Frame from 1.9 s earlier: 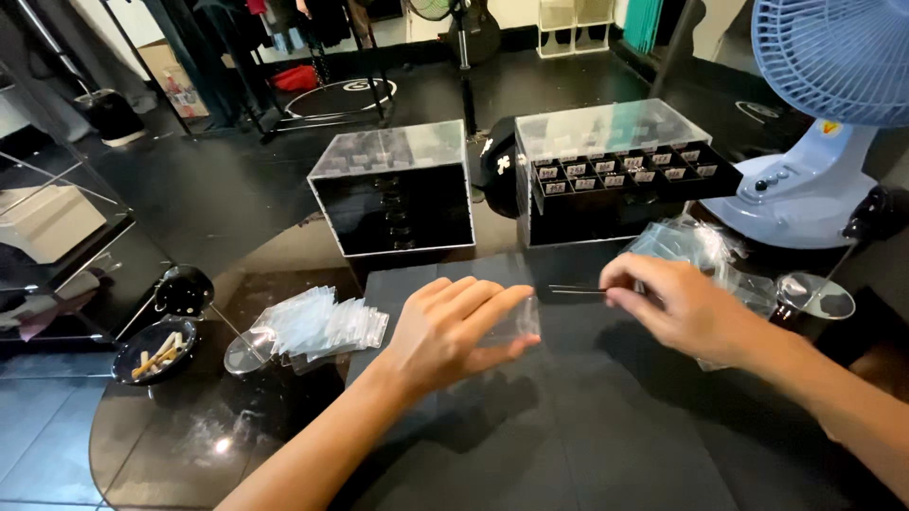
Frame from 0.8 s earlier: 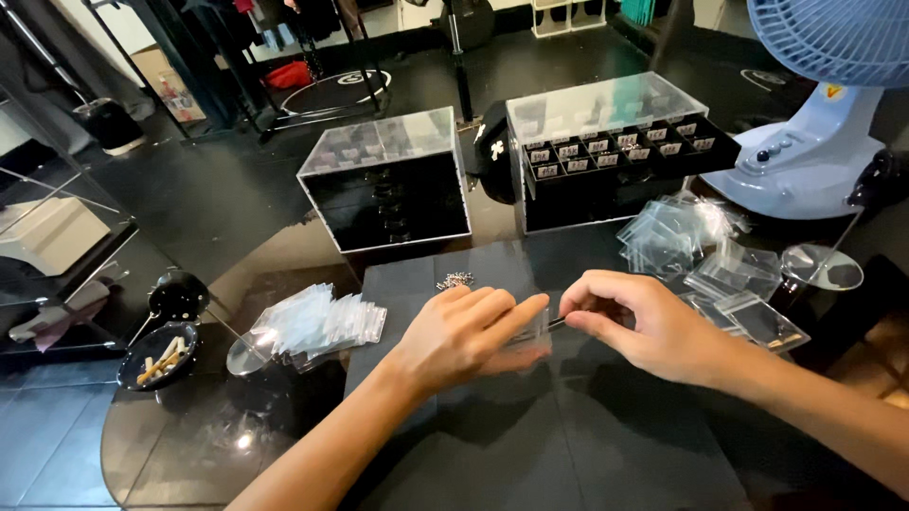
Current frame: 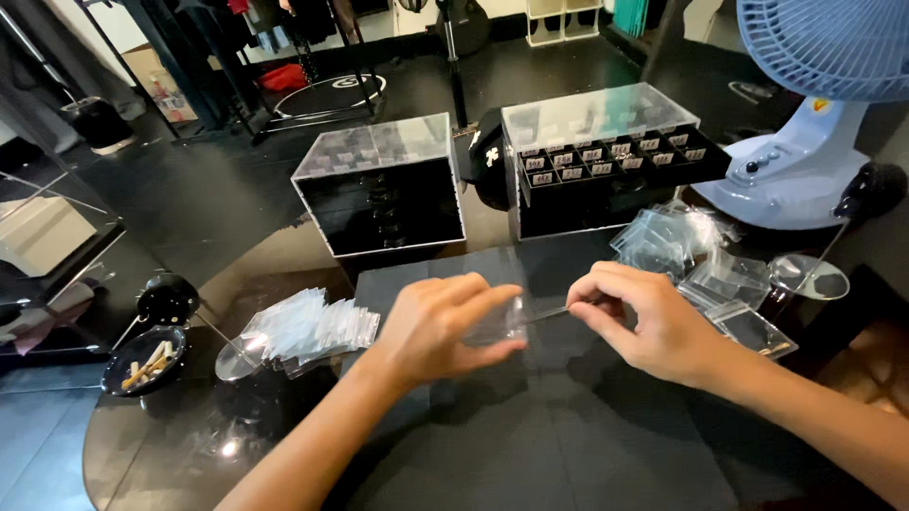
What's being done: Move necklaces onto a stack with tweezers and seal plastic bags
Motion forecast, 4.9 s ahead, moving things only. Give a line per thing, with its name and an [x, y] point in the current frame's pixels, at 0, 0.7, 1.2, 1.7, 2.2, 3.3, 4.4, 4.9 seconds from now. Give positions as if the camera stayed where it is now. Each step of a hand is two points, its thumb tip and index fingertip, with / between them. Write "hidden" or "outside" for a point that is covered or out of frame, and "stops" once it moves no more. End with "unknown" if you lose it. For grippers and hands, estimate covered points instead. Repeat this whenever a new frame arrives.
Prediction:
metal tweezers: [560, 311] [487, 272] [554, 341] [567, 341] stops
small clear zip bag: [497, 319] [428, 263] [458, 269] [545, 314] [549, 332] [316, 268] hidden hidden
left hand: [516, 343]/[517, 293] [451, 270]/[436, 233] [477, 275]/[464, 258] [542, 317]/[538, 321] [545, 337]/[540, 338] [325, 260]/[335, 264] [460, 280]/[466, 275] [567, 321]/[560, 288]
right hand: [578, 307]/[572, 314] [503, 268]/[503, 270] [562, 333]/[564, 328] [560, 313]/[558, 318] [559, 330]/[562, 335] [634, 263]/[632, 263] [645, 272]/[628, 238] [603, 272]/[609, 277]

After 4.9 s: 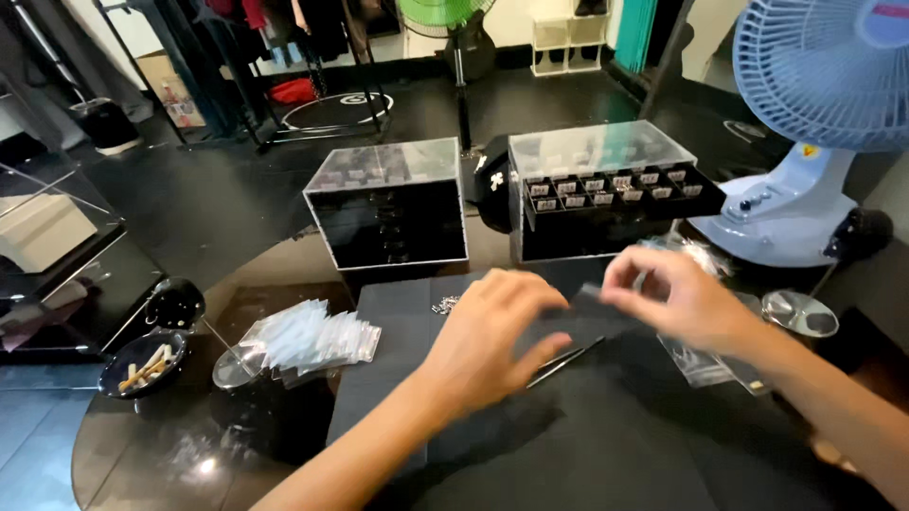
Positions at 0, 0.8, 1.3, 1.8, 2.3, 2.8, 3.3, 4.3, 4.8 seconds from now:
metal tweezers: [568, 359] [568, 359] [568, 359] [568, 359] [569, 312] [554, 330] [554, 337] [567, 355] [573, 364]
small clear zip bag: [596, 299] [546, 385] [557, 346] [551, 348] [493, 309] [520, 336] [531, 340] [450, 271] [546, 315]
left hand: [569, 339]/[563, 308] [551, 333]/[563, 346] [560, 364]/[559, 316] [558, 354]/[558, 326] [507, 321]/[508, 286] [535, 349]/[539, 311] [544, 354]/[550, 315] [474, 271]/[452, 243] [538, 317]/[544, 318]
right hand: [603, 295]/[608, 301] [557, 349]/[566, 362] [561, 342]/[557, 335] [572, 328]/[561, 331] [594, 320]/[584, 317] [573, 332]/[564, 334] [564, 332]/[556, 336] [550, 295]/[545, 294] [551, 335]/[547, 331]

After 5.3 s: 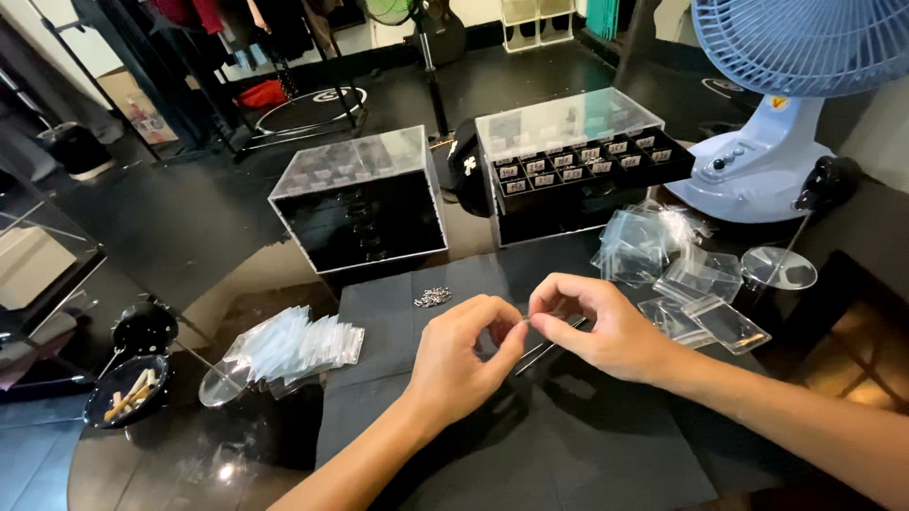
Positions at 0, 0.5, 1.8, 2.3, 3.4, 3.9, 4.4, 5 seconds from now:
small clear zip bag: [525, 325] [533, 331] [468, 279] hidden hidden hidden hidden hidden
small clear zip bag: hidden hidden hidden hidden hidden hidden [522, 309] [519, 358]
left hand: [522, 330]/[514, 340] [525, 333]/[516, 350] [443, 271]/[470, 262] [252, 324]/[292, 314] [457, 321]/[469, 311] [460, 321]/[472, 316] [519, 327]/[521, 328] [520, 331]/[519, 319]
right hand: [533, 320]/[535, 326] [537, 327]/[541, 335] [551, 302]/[541, 284] [624, 266]/[610, 245] [611, 275]/[601, 246] [623, 260]/[598, 239] [543, 315]/[527, 287] [536, 332]/[524, 333]

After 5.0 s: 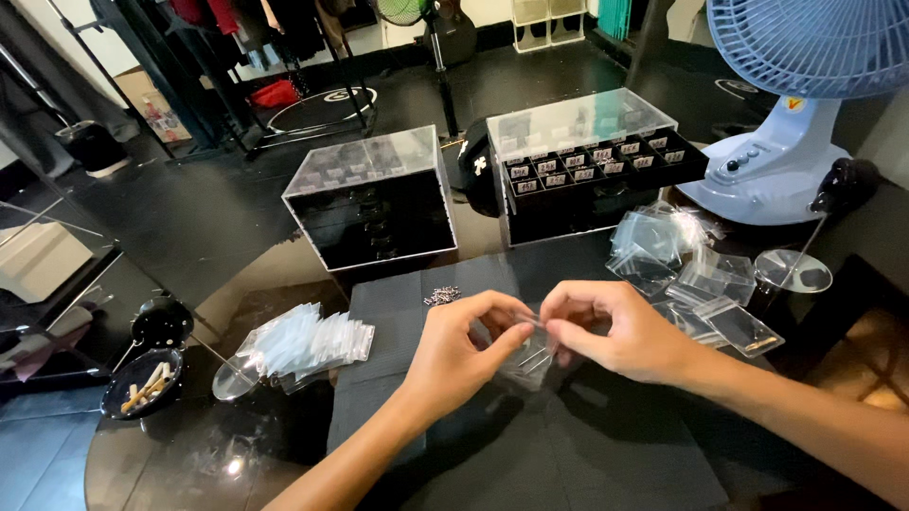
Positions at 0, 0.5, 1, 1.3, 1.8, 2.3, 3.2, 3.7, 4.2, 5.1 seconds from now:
metal tweezers: [544, 356] [544, 356] [544, 356] [544, 356] [551, 350] [545, 305] [534, 325] [541, 293] [470, 276] [550, 353]
small clear zip bag: [528, 355] [528, 365] [525, 346] [522, 337] [491, 315] [495, 313] [513, 332] [482, 310] [363, 242] [538, 326]
left hand: [530, 329]/[529, 317] [525, 330]/[530, 335] [549, 347]/[525, 322] [534, 344]/[527, 314] [499, 327]/[500, 292] [502, 326]/[509, 293] [525, 341]/[530, 315] [500, 329]/[494, 284] [375, 236]/[366, 215] [537, 334]/[532, 333]
right hand: [546, 330]/[534, 331] [540, 339]/[545, 356] [538, 323]/[543, 341] [537, 322]/[545, 336] [569, 343]/[572, 342] [564, 306]/[560, 304] [551, 315]/[545, 323] [566, 284]/[560, 285] [486, 274]/[485, 272] [548, 321]/[549, 328]

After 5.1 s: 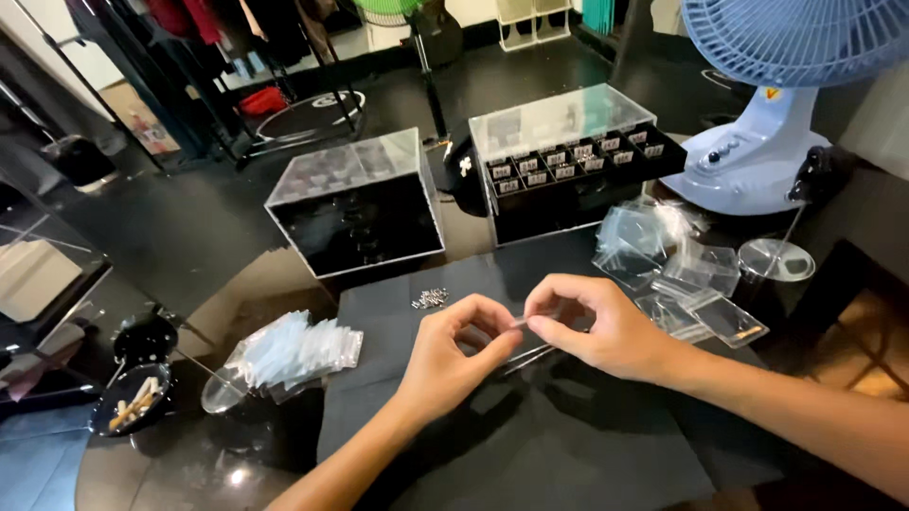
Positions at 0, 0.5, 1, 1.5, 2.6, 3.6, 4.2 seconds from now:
small clear zip bag: [518, 326] [522, 327] [514, 314] [473, 286] hidden hidden hidden
left hand: [518, 335]/[513, 334] [518, 333]/[516, 332] [503, 321]/[504, 318] [442, 289]/[471, 288] [399, 294]/[410, 290] [502, 328]/[505, 337] [514, 341]/[512, 346]
right hand: [528, 322]/[530, 329] [529, 327]/[526, 330] [528, 317]/[523, 316] [534, 304]/[520, 272] [616, 267]/[602, 233] [522, 337]/[523, 348] [522, 353]/[523, 356]

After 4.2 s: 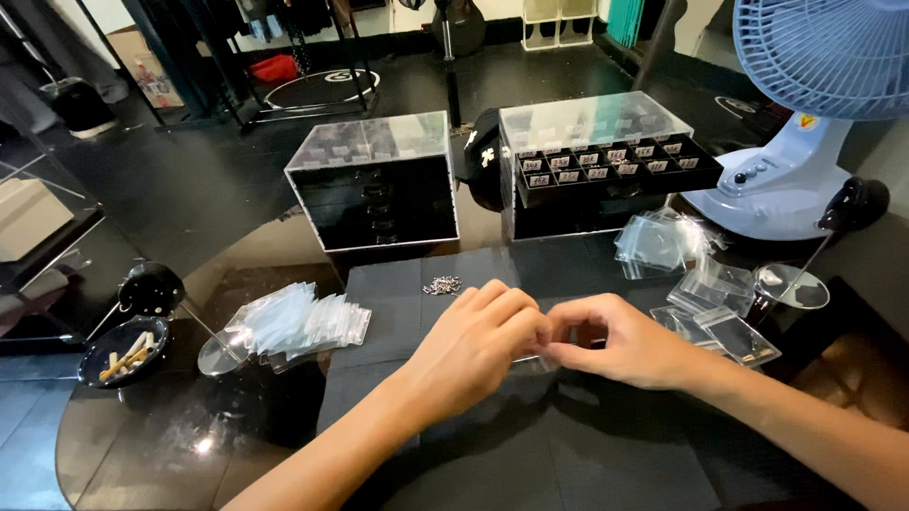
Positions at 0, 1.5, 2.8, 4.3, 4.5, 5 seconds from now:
metal tweezers: [537, 356] hidden [543, 315] [568, 295] [565, 296] [554, 300]
small clear zip bag: [540, 359] [492, 305] [513, 326] [512, 299] [530, 316] [546, 332]
left hand: [537, 337]/[534, 342] [507, 316]/[504, 282] [524, 338]/[528, 304] [532, 325]/[516, 277] [554, 349]/[541, 290] [540, 339]/[536, 338]
right hand: [541, 351]/[540, 354] [568, 336]/[566, 336] [563, 316]/[554, 314] [568, 299]/[560, 293] [549, 324]/[544, 310] [553, 336]/[552, 337]

